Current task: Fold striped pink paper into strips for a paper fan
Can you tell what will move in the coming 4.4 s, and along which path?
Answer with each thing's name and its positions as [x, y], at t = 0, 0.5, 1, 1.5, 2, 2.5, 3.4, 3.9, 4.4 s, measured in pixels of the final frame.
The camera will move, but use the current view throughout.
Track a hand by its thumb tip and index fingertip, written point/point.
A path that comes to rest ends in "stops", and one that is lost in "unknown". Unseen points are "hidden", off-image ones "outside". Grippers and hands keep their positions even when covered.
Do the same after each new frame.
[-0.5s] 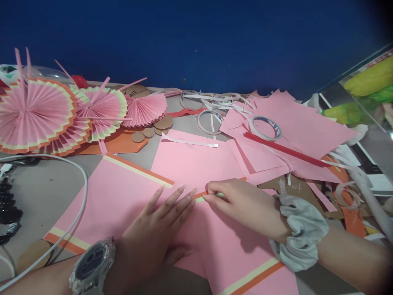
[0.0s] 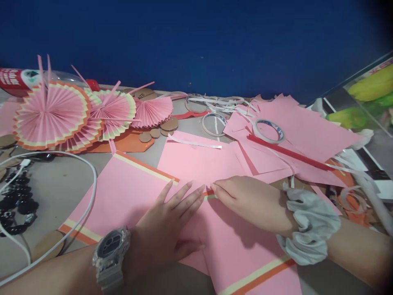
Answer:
pink paper sheet with orange and yellow striped edges: [238, 235] [238, 235] [228, 237] [228, 238] [228, 241] [222, 245] [222, 234] [218, 233] [218, 233]
left hand: [206, 244]/[209, 196] [202, 242]/[205, 195] [202, 255]/[202, 204] [204, 254]/[202, 202] [205, 258]/[206, 200] [205, 255]/[206, 200] [212, 251]/[209, 192] stops
right hand: [218, 187]/[229, 203] [215, 186]/[235, 202] [214, 194]/[224, 203] [217, 194]/[226, 203] [219, 194]/[226, 203] [221, 196]/[222, 203] [218, 185]/[226, 195] [217, 183]/[225, 194] [216, 183]/[221, 193]

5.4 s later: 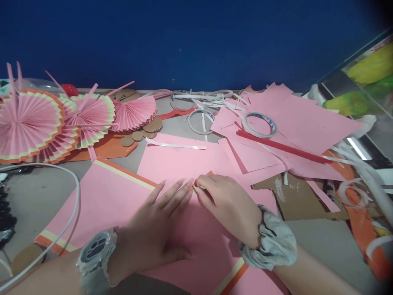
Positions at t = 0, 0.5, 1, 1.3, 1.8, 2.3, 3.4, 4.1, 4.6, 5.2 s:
left hand: [195, 257]/[195, 192] [196, 261]/[198, 196] [196, 251]/[196, 191] [194, 238]/[196, 191] stops
right hand: [200, 187]/[204, 195] [199, 186]/[203, 194] [200, 186]/[202, 193] [201, 186]/[203, 194] [204, 186]/[203, 192] [203, 181]/[206, 186] [205, 181]/[207, 186] [204, 182]/[206, 185] [210, 177]/[212, 181] [206, 178]/[206, 182]

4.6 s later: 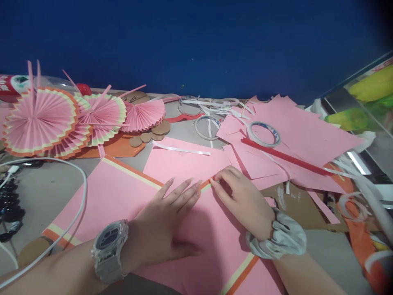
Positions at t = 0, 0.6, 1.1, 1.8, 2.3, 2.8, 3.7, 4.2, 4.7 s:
pink paper sheet with orange and yellow striped edges: [211, 238] [211, 238] [211, 238] [211, 238] [211, 238] [211, 238] [211, 238] [211, 238] [202, 235]
right hand: [215, 181]/[217, 186] [210, 182]/[210, 187] [211, 183]/[210, 186] [215, 180]/[215, 185] [217, 178]/[215, 177] [199, 192]/[205, 177] [206, 188]/[206, 174] [216, 182]/[215, 169] [212, 188]/[206, 181]

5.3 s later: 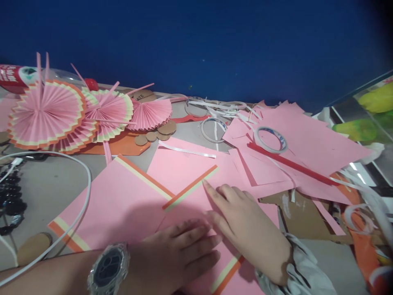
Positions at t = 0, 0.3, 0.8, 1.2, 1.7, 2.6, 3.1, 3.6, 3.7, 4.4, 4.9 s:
pink paper sheet with orange and yellow striped edges: [210, 223] [214, 221] [218, 219] [218, 219] [218, 219] [218, 219] [218, 219] [218, 219] [228, 218] [209, 231] [196, 229]
left hand: [198, 283]/[218, 253] [195, 277]/[219, 253] [197, 274]/[218, 252] [199, 271]/[216, 251] [200, 268]/[215, 251] [200, 249]/[210, 241] [197, 244]/[203, 229] [186, 224]/[198, 223] [186, 218]/[194, 220] [182, 191]/[179, 192] [186, 201]/[180, 209]
right hand: [208, 209]/[203, 185] [197, 222]/[189, 192] [196, 216]/[190, 188] [207, 205]/[202, 182] [223, 187]/[219, 170] [220, 161]/[216, 155] [211, 156]/[209, 159] [198, 164]/[201, 159] [201, 177]/[203, 164] [225, 195]/[222, 201] [211, 215]/[212, 215]

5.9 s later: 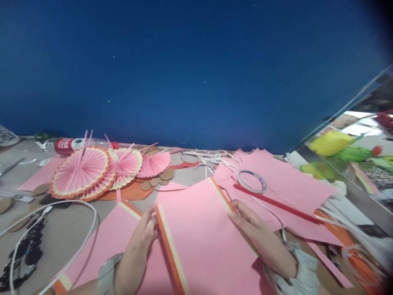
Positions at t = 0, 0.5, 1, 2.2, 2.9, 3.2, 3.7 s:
pink paper sheet with orange and yellow striped edges: [206, 242] [201, 219] [203, 229] [212, 292] [205, 283] [204, 282] [203, 285]
left hand: [156, 218]/[161, 202] [177, 236]/[172, 204] [180, 237]/[178, 212] [186, 284]/[187, 226] [186, 242]/[176, 251] [185, 240]/[173, 257] [181, 236]/[172, 255]
right hand: [228, 210]/[229, 215] [227, 229]/[218, 203] [232, 227]/[223, 206] unknown

